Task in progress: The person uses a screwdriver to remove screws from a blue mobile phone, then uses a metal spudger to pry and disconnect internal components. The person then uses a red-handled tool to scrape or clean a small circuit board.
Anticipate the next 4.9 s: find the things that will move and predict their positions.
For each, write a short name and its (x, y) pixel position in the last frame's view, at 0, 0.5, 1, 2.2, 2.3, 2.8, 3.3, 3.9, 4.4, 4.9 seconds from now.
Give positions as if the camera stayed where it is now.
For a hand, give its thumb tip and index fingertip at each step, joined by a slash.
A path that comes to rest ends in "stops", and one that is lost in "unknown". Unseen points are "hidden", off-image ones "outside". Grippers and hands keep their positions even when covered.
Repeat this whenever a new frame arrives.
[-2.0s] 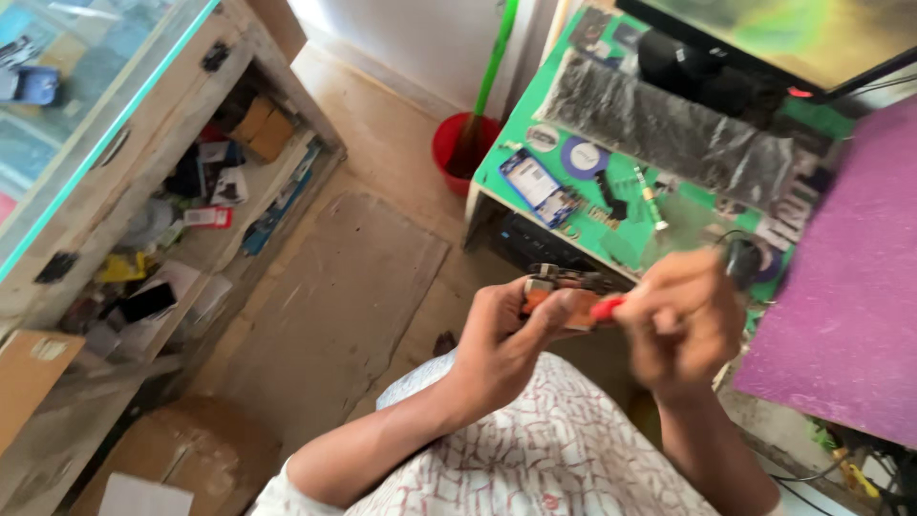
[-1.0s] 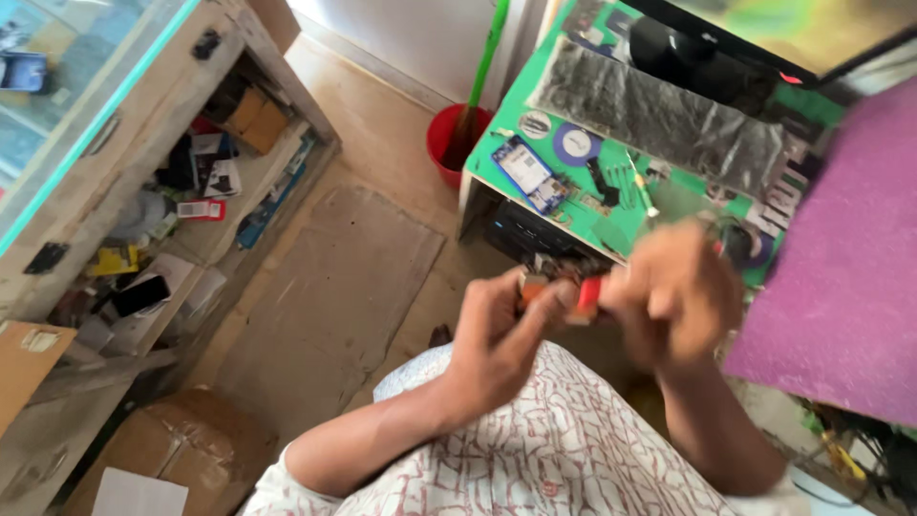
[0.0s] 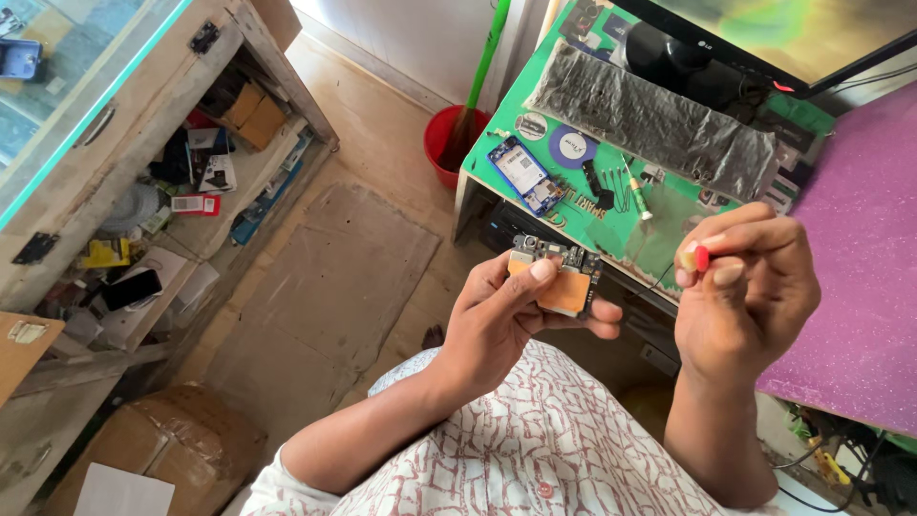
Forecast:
small circuit board with copper shields: (556, 277) (557, 276) (567, 282) (583, 333) (584, 336) (581, 344) (581, 344) (569, 352) (575, 348) (569, 327)
red-handled brush tool: (705, 259) (658, 275) (666, 273) (667, 262) (649, 283) (636, 294) (644, 287) (638, 300) (694, 317) (654, 299)
left hand: (539, 264)/(576, 274) (560, 271)/(584, 281) (568, 279)/(590, 288) (591, 317)/(610, 323) (589, 321)/(605, 332) (583, 320)/(597, 330) (592, 330)/(605, 342) (578, 334)/(605, 340) (581, 348)/(616, 349) (587, 347)/(588, 343)
right hand: (726, 267)/(716, 259) (627, 250)/(654, 274) (627, 261)/(656, 281) (611, 272)/(637, 284) (605, 277)/(630, 287) (586, 292)/(608, 301) (605, 294)/(628, 303) (589, 300)/(610, 305) (676, 316)/(694, 310) (618, 306)/(642, 309)

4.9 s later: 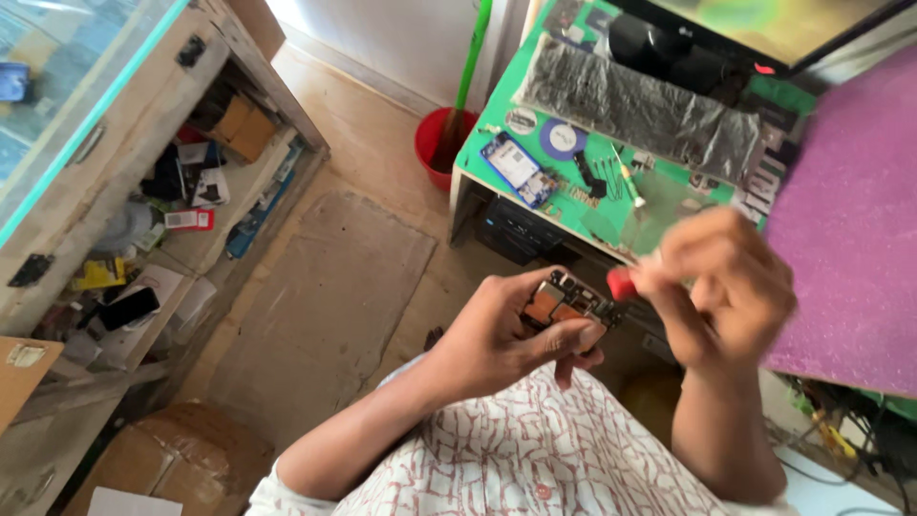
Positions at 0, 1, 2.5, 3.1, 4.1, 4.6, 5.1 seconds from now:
small circuit board with copper shields: (570, 308) (624, 301) (786, 499) (821, 512) (850, 477) (677, 378) (548, 338)
red-handled brush tool: (652, 272) (884, 515) hidden hidden outside (776, 360) (644, 323)
left hand: (589, 326)/(590, 323) (640, 306)/(635, 307) (814, 511)/(782, 492) outside/(818, 508) (878, 494)/(860, 489) (710, 403)/(700, 392) (582, 358)/(581, 344)
right hand: (617, 282)/(641, 284) outside outside outside (905, 487)/outside (719, 370)/(733, 371) (597, 322)/(609, 329)

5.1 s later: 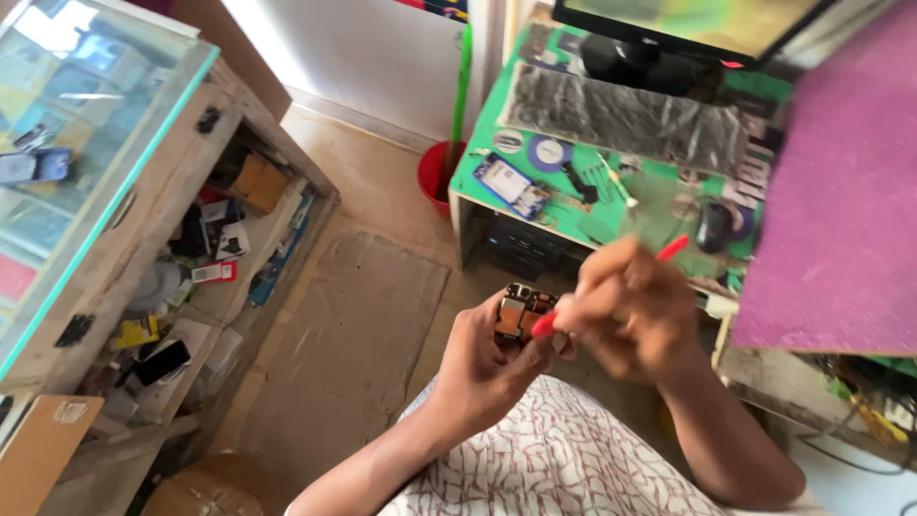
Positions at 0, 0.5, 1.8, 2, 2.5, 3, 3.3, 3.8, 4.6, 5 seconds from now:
small circuit board with copper shields: (524, 315) (476, 285) (463, 206) (473, 201) (456, 202) (468, 208) (483, 219) (491, 232) (504, 256) (504, 258)
red-handled brush tool: (609, 287) (576, 231) (520, 216) (515, 187) (549, 195) (575, 172) (585, 164) (539, 196) (564, 194) (577, 198)
left hand: (558, 329)/(557, 317) (494, 298)/(498, 290) (462, 204)/(487, 194) (467, 199)/(489, 189) (455, 204)/(476, 190) (469, 203)/(466, 189) (500, 230)/(499, 228) (520, 266)/(517, 263) (514, 266)/(523, 252) (510, 264)/(521, 251)
right hand: (566, 292)/(577, 297) (547, 236)/(567, 241) (510, 190)/(523, 194) (512, 186)/(525, 191) (539, 190)/(549, 195) (585, 177)/(579, 175) (577, 175)/(582, 163) (502, 239)/(509, 239) (542, 227)/(548, 219) (539, 215)/(550, 210)

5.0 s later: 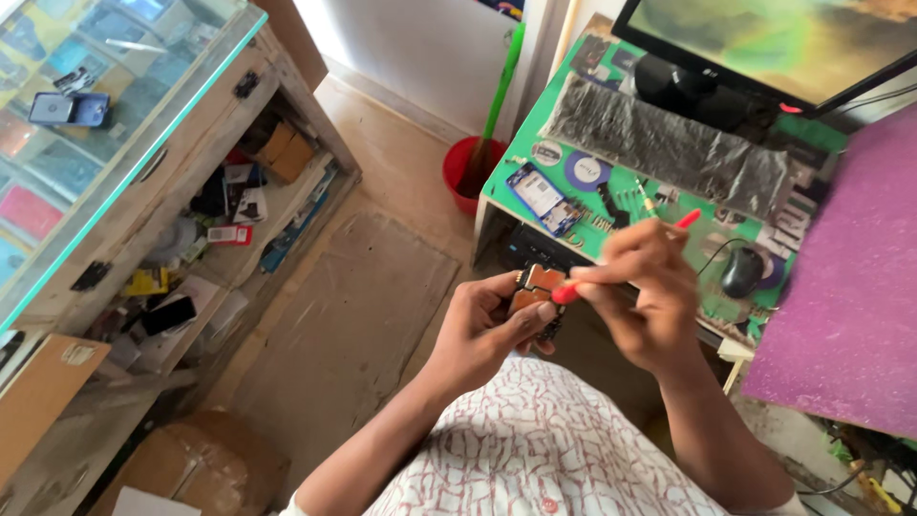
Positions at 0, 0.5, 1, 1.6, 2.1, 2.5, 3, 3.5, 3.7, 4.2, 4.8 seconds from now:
small circuit board with copper shields: (539, 298) (543, 307) (534, 268) (548, 286) (563, 307) (563, 306) (568, 322) (569, 315) (569, 314) (563, 294) (554, 282)
red-handled brush tool: (626, 257) (603, 280) (611, 274) (664, 227) (590, 233) (591, 227) (588, 252) (585, 242) (586, 246) (610, 222) (605, 217)
left hand: (545, 307)/(555, 294) (532, 299)/(553, 305) (479, 261)/(537, 243) (528, 276)/(551, 249) (547, 294)/(561, 272) (554, 304)/(563, 277) (555, 308)/(561, 274) (553, 301)/(561, 272) (554, 303)/(558, 270) (560, 298)/(566, 259) (556, 290)/(559, 245)
right hand: (585, 266)/(596, 263) (575, 307)/(564, 273) (567, 256)/(568, 260) (664, 221)/(648, 197) (539, 273)/(565, 255) (536, 283)/(564, 262) (543, 291)/(559, 284) (531, 284)/(560, 270) (535, 282)/(553, 274) (555, 276)/(567, 274) (557, 263)/(575, 258)

